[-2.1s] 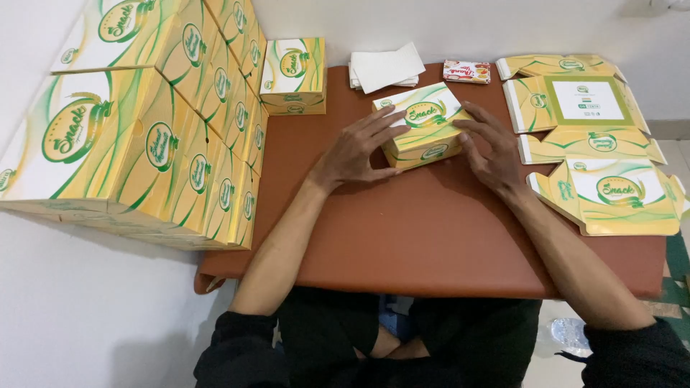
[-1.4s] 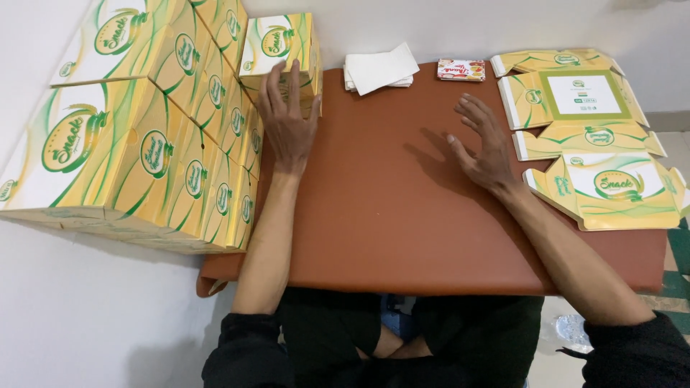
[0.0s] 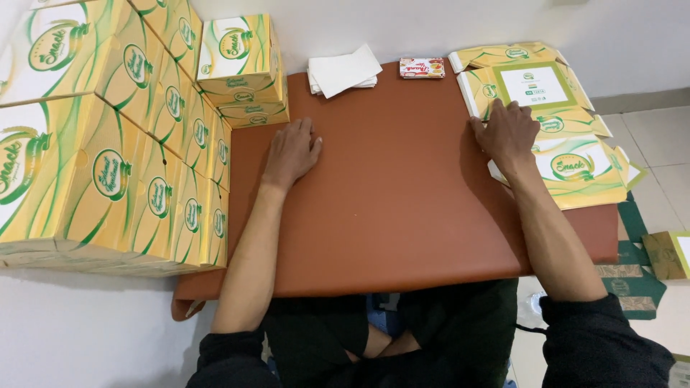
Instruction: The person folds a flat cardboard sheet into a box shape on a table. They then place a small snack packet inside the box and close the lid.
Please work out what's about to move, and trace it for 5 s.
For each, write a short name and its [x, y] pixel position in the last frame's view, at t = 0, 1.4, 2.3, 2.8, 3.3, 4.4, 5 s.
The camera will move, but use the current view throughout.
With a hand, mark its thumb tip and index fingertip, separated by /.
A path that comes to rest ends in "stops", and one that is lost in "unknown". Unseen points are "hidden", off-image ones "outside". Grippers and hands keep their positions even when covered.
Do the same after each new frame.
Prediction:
flat die-cut cardboard box sheet: [544, 122] [654, 35] [407, 164] [410, 169] [393, 171] stops
left hand: [320, 141]/[311, 136] [323, 138]/[314, 130] [339, 140]/[337, 115] [338, 151]/[334, 137] [321, 141]/[319, 141] [360, 171]/[354, 152] [360, 172]/[356, 151]
right hand: [471, 119]/[497, 111] outside [456, 145]/[455, 141] [446, 111]/[447, 108] [431, 128]/[438, 133] [470, 201]/[447, 198] [429, 228]/[410, 212]

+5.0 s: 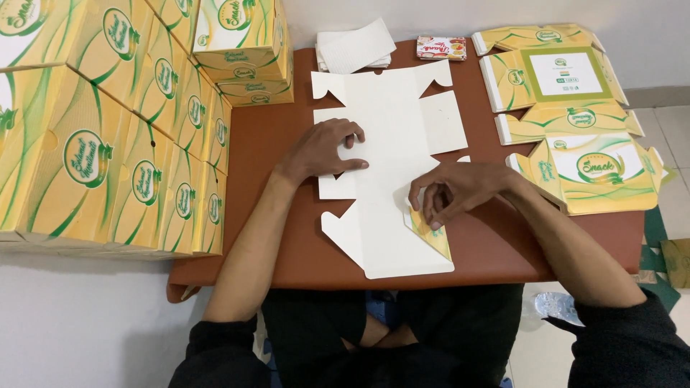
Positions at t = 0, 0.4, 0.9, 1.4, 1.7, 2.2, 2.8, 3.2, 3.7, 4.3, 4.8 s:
left hand: [364, 167]/[361, 144] [364, 166]/[361, 143] [361, 179]/[359, 146] [356, 245]/[322, 216] [402, 259]/[387, 224] [397, 252]/[384, 217] [371, 246]/[357, 203] [385, 265]/[385, 246] [403, 256]/[386, 243] [407, 254]/[408, 216] [406, 254]/[407, 217]
right hand: [434, 233]/[414, 213] [392, 233]/[419, 218] [384, 222]/[378, 196] [381, 215]/[368, 181] [385, 210]/[366, 180] [380, 212]/[363, 190] [395, 203]/[399, 204] [451, 212]/[456, 203] [435, 252]/[432, 228] [425, 265]/[429, 226] [448, 145]/[461, 152]

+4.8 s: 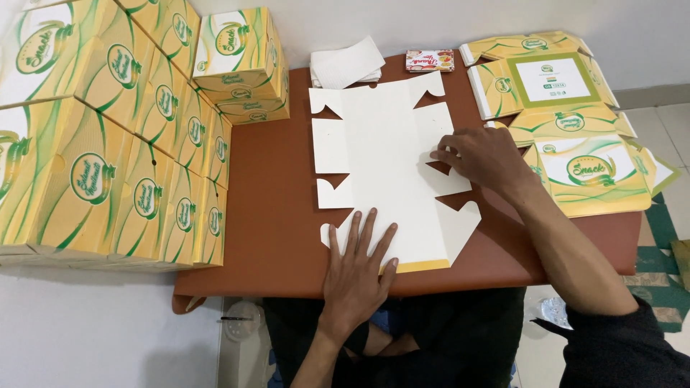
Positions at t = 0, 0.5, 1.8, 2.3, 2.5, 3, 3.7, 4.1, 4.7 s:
left hand: [396, 259]/[395, 222] [395, 258]/[394, 222] [373, 198]/[375, 184] [379, 172]/[376, 175] [367, 160]/[354, 169] [342, 131]/[335, 122] [348, 133]/[343, 114] stops
right hand: [436, 152]/[450, 158] [422, 147]/[417, 151] [398, 182]/[393, 177] [420, 149]/[412, 147] [431, 138]/[421, 137] [428, 134]/[421, 117] [428, 139]/[425, 120] [427, 144]/[425, 124] [423, 145]/[421, 123]

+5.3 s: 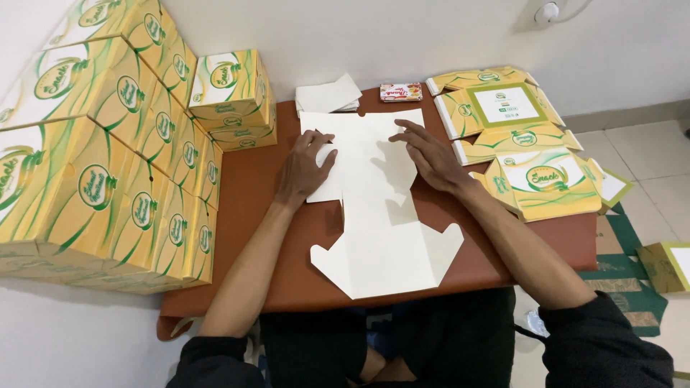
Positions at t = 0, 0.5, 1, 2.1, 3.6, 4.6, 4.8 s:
flat die-cut cardboard box sheet: [373, 196] [368, 196] [366, 195] [360, 191] [378, 204] [363, 182] [363, 182]
left hand: [333, 153]/[332, 138] [332, 153]/[330, 143] [327, 209]/[340, 193] [352, 312]/[356, 236] [340, 185]/[325, 167] [359, 164]/[338, 138] [356, 182]/[335, 138]
right hand: [412, 145]/[392, 139] [405, 186]/[391, 179] [418, 210]/[414, 204] [407, 283]/[389, 266] [397, 175]/[396, 155] [362, 183]/[368, 142] [369, 186]/[369, 139]

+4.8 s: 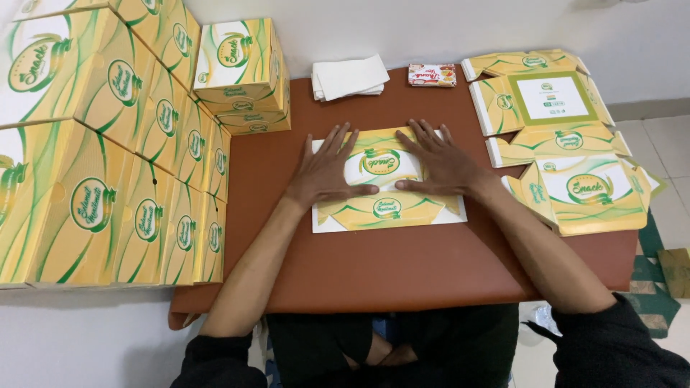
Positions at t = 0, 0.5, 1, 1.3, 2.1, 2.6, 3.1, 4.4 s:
flat die-cut cardboard box sheet: [387, 181] [387, 167] [391, 157] [390, 158] [389, 169] [402, 202] [394, 209] [384, 197]
left hand: [381, 184]/[358, 128] [379, 181]/[351, 107] [369, 160]/[335, 87] [347, 169]/[359, 165] [402, 190]/[393, 161] [395, 237]/[418, 209] [380, 229]/[387, 220] [349, 159]/[349, 148]
right hand: [393, 186]/[396, 130] [408, 173]/[409, 119] [415, 156]/[425, 91] [435, 163]/[425, 152] [402, 178]/[406, 176] [402, 167]/[388, 151] [408, 175]/[409, 162] [429, 151]/[426, 140]

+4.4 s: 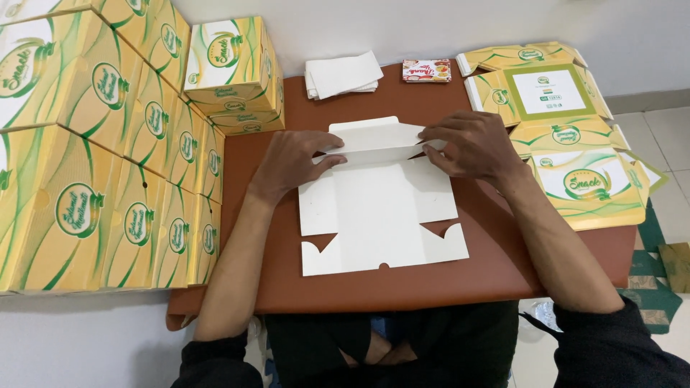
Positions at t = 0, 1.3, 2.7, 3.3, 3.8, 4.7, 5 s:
left hand: [344, 159]/[343, 148] [339, 145]/[336, 133] [331, 147]/[329, 134] [329, 146]/[328, 135] [335, 150]/[334, 136] stops
right hand: [424, 150]/[421, 138] [417, 134]/[414, 126] [435, 82]/[429, 76] [462, 143]/[445, 132] [432, 258]/[455, 229] [408, 266]/[406, 244] [421, 268]/[429, 229]

